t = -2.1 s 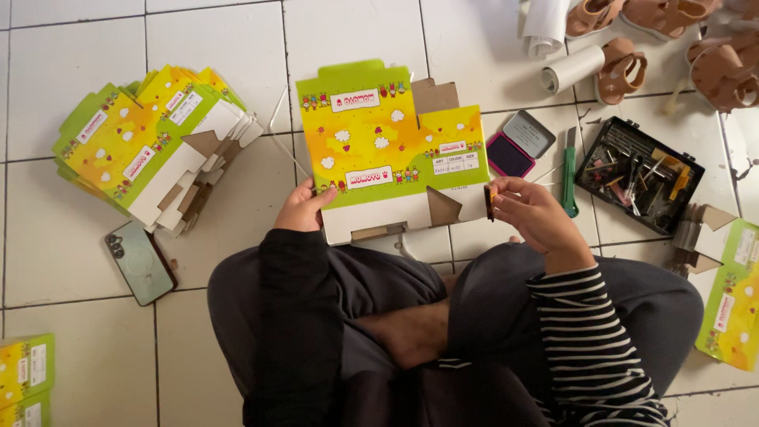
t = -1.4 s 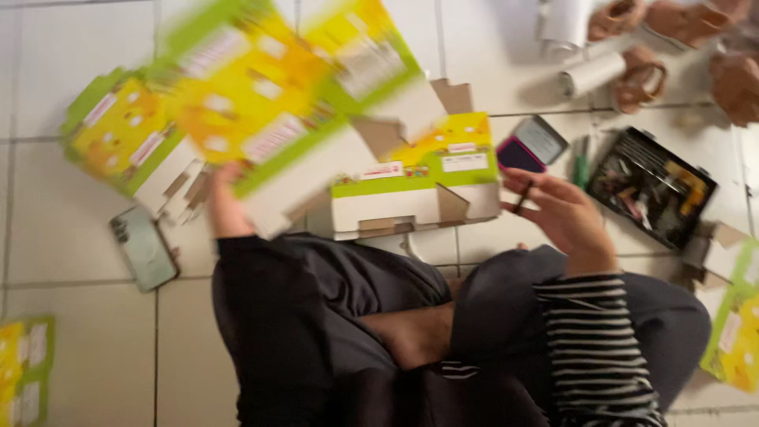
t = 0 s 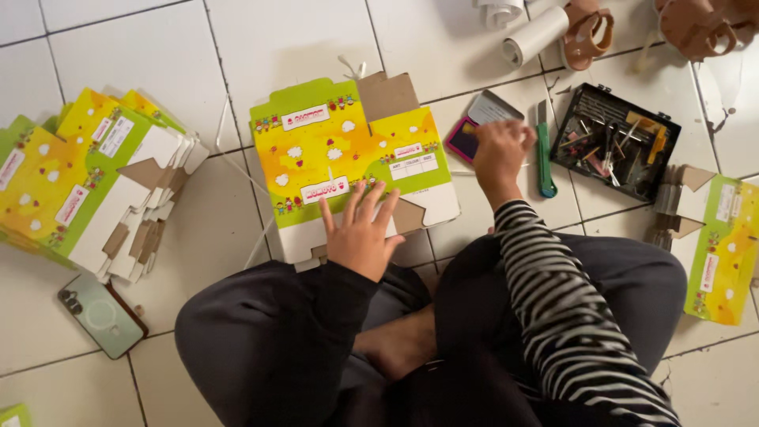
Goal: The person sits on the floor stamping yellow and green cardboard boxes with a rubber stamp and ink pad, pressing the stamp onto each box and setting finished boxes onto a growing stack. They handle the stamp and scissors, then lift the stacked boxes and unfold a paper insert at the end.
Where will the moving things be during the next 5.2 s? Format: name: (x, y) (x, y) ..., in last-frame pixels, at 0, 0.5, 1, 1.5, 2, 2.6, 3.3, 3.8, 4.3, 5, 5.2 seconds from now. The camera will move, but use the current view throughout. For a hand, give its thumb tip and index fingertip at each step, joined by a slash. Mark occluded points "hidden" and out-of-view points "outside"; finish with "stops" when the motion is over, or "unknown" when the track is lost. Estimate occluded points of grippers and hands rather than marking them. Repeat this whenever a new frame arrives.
flat yellow and green cardboard box: (344, 165) (344, 165) (344, 165) (343, 156) (343, 150) (340, 155) (339, 147) (342, 149) (343, 148) (347, 143) (352, 141)
thin rubber stamp: (472, 129) (421, 167) (414, 166) (444, 207) (437, 207) (454, 198) (443, 193) stops
left hand: (403, 241)/(394, 192) (398, 239)/(399, 187) (392, 222)/(396, 173) (295, 219)/(278, 217) (298, 214)/(281, 217) (304, 225)/(276, 226) (297, 217)/(275, 211) (298, 213)/(284, 177) (296, 205)/(294, 181) (290, 197)/(300, 175) (269, 182)/(297, 166)
right hand: (480, 133)/(474, 131) (420, 176)/(414, 167) (420, 168)/(413, 161) (453, 205)/(456, 197) (450, 209)/(452, 201) (457, 194)/(454, 190) (448, 188)/(442, 188) stops

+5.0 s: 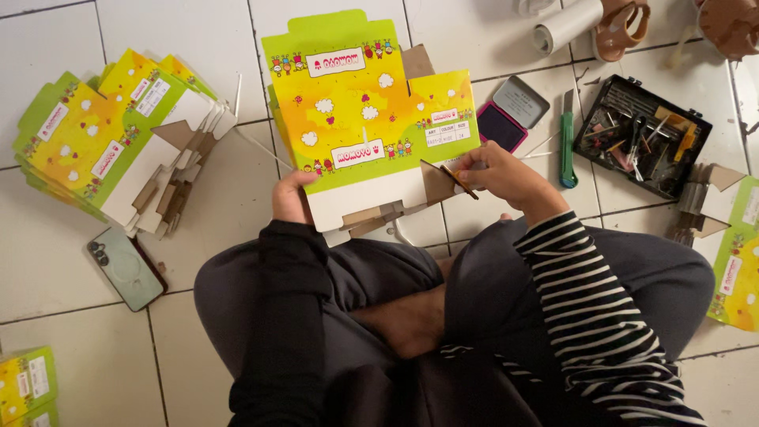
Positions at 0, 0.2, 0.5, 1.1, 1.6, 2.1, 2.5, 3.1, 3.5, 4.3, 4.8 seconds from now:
flat yellow and green cardboard box: (371, 126) (377, 124) (373, 132) (347, 112) (112, 90) (130, 145) stops
thin rubber stamp: (459, 181) (462, 184) (468, 184) (450, 177) (512, 171) (477, 172) (407, 212) (425, 222) (442, 230) (438, 226) (432, 216)
left hand: (312, 175)/(322, 154) (293, 157)/(320, 144) (315, 172)/(339, 162) (376, 185)/(363, 175) (165, 149)/(182, 137) (397, 198)/(403, 196) (399, 213)/(408, 209) (422, 226)/(428, 220) (441, 238)/(447, 231) (438, 234)/(442, 226) (435, 219)/(434, 206)
right hand: (459, 178)/(457, 176) (463, 179)/(459, 177) (471, 180)/(467, 174) (461, 166)/(456, 167) (517, 164)/(503, 161) (489, 174)/(485, 167) (469, 234)/(459, 208) (619, 146)/(633, 142) (610, 146)/(633, 136) (618, 153)/(631, 156) (455, 189)/(464, 185)

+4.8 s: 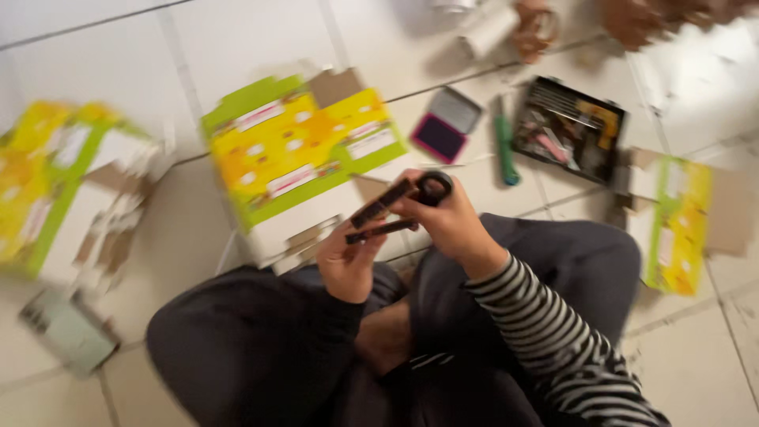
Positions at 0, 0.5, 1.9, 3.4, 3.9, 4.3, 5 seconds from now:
thin rubber stamp: (379, 231) (369, 248) (378, 262) (373, 276) (373, 279) (379, 286) (376, 294)
yellow holder of rubber letters: (383, 203) (365, 229) (378, 241) (376, 258) (375, 260) (374, 267) (369, 275)
black ring-handled tweezers: (432, 190) (461, 198) (438, 277) (489, 165) (485, 166) (479, 168) (477, 172)
left hand: (382, 234)/(380, 220) (365, 250)/(359, 234) (379, 263)/(375, 246) (371, 267)/(364, 250) (374, 269)/(363, 251) (376, 282)/(363, 259) (375, 287)/(358, 270)
right hand: (397, 201)/(405, 196) (433, 215)/(445, 196) (399, 293)/(418, 262) (476, 179)/(477, 154) (472, 182)/(474, 155) (467, 187)/(469, 161) (463, 191)/(467, 163)

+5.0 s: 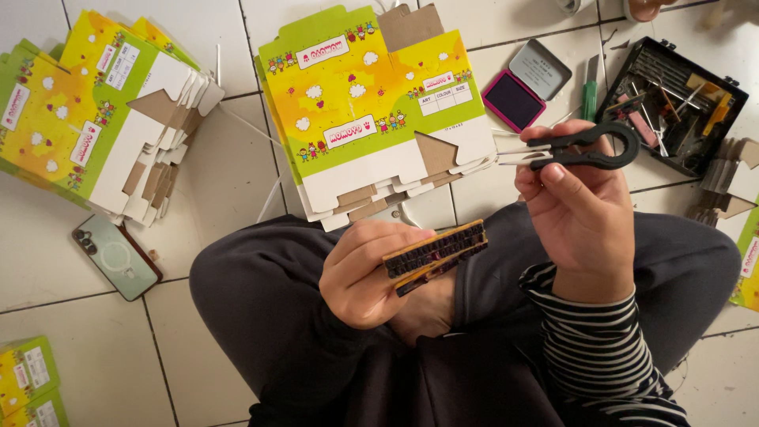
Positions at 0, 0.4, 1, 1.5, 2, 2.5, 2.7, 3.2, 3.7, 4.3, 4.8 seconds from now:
thin rubber stamp: (439, 270) (438, 271) (436, 271) (440, 270) (444, 269) (445, 270) (446, 270) (450, 276) (451, 283) (454, 277) (446, 288)
yellow holder of rubber letters: (434, 249) (433, 250) (431, 250) (435, 248) (439, 249) (441, 250) (441, 250) (449, 256) (453, 258) stops
black ring-handled tweezers: (574, 148) (573, 147) (571, 145) (572, 147) (573, 149) (574, 150) (575, 150) (576, 150) (575, 149) (573, 147) (537, 273)
left hand: (437, 262)/(425, 242) (439, 263)/(423, 244) (439, 262)/(421, 247) (440, 261)/(425, 244) (439, 261)/(429, 239) (442, 259)/(433, 239) (441, 261)/(432, 239) (449, 263)/(437, 246) stops
right hand: (551, 169)/(562, 136) (552, 169)/(559, 136) (550, 168)/(557, 135) (551, 169)/(559, 136) (551, 171)/(559, 138) (553, 171)/(561, 140) (553, 173)/(561, 140) (554, 173)/(563, 140) (553, 171)/(561, 139) (552, 172)/(562, 138) (499, 299)/(521, 255)

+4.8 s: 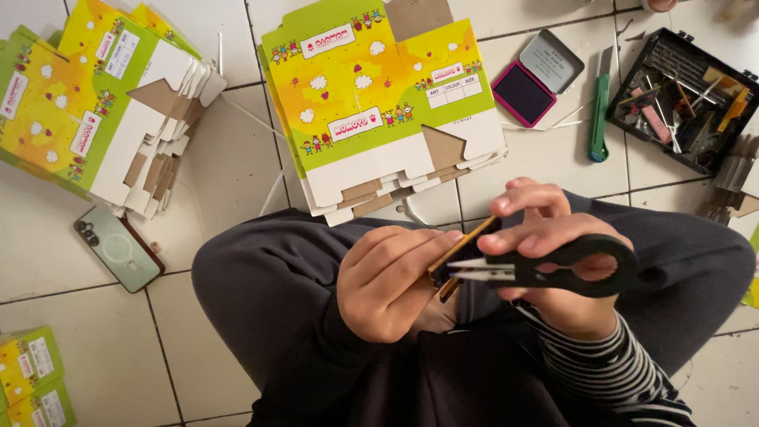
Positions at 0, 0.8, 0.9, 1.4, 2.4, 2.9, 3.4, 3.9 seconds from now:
thin rubber stamp: (453, 283) (455, 270) (457, 268) (449, 256) (433, 252) (438, 251) (446, 239) (433, 207)
yellow holder of rubber letters: (463, 249) (455, 245) (456, 243) (454, 227) (439, 227) (445, 228) (444, 218) (433, 191)
black ring-handled tweezers: (548, 268) (534, 252) (537, 241) (556, 237) (550, 236) (543, 270) (618, 186) (495, 189)
left hand: (450, 268)/(448, 244) (449, 260)/(448, 246) (451, 259)/(453, 241) (439, 254)/(445, 230) (437, 251)/(436, 229) (437, 254)/(439, 232) (440, 242)/(437, 224) (438, 211)/(435, 193)
right hand: (508, 295)/(531, 249) (484, 270)/(513, 235) (485, 265)/(514, 229) (501, 265)/(531, 227) (499, 260)/(527, 218) (486, 281)/(517, 248) (558, 210)/(576, 182) (461, 202)/(455, 188)

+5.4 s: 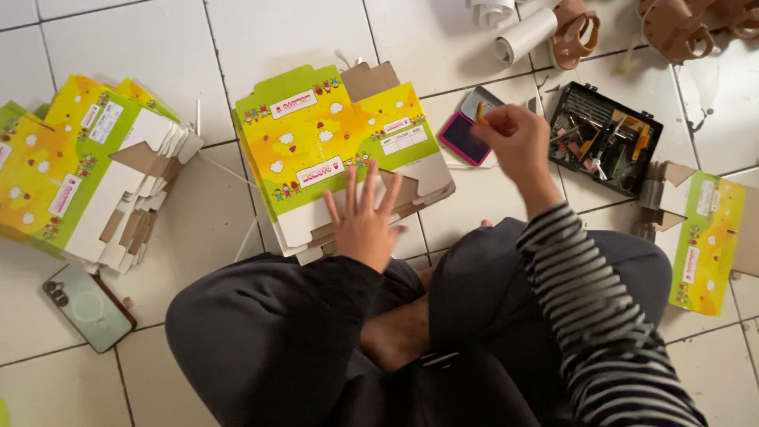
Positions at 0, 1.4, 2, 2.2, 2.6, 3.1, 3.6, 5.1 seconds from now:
flat yellow and green cardboard box: (334, 148) (335, 140) (334, 138) (334, 138) (332, 133) (54, 113) (71, 181) (71, 181)
thin rubber stamp: (482, 115) (398, 153) (393, 138) (442, 180) (422, 187) (502, 138) (464, 136) (393, 160)
left hand: (405, 228)/(398, 175) (379, 218)/(383, 170) (385, 208)/(364, 153) (292, 199)/(264, 183) (266, 198)/(252, 192) (83, 237)/(78, 238) (348, 196)/(336, 169) (378, 223)/(380, 163)
right hand: (477, 136)/(483, 128) (409, 159)/(405, 150) (420, 142)/(413, 137) (441, 168)/(441, 163) (434, 188)/(432, 183) (510, 132)/(506, 126) (472, 142)/(473, 143) (403, 163)/(396, 157)

